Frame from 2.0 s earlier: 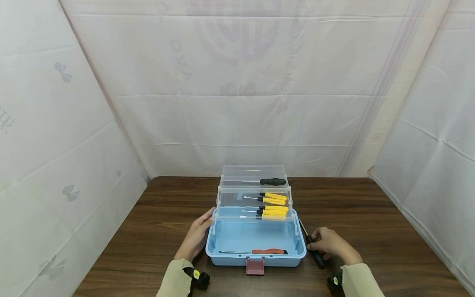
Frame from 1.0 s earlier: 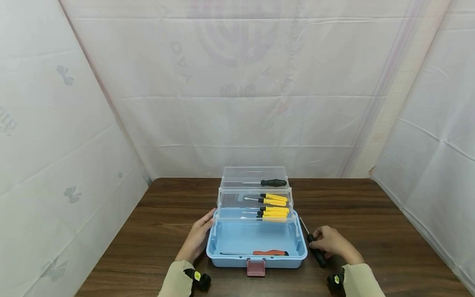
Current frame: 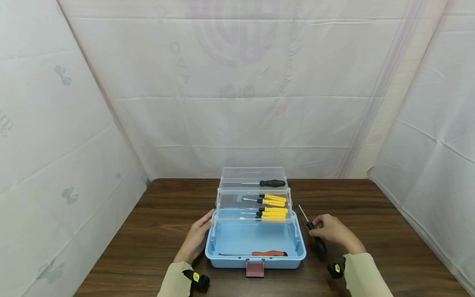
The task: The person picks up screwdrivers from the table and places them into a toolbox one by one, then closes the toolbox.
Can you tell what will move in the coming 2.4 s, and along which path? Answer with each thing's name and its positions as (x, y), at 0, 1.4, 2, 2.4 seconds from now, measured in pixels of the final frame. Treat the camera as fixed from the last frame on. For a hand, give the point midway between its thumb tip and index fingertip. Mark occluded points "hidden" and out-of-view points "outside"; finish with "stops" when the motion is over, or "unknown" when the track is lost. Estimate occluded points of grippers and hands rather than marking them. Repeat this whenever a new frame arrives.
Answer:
black-handled screwdriver: (312, 230) (310, 207) (303, 201) hidden
right hand: (308, 231) (305, 210) (297, 203) unknown

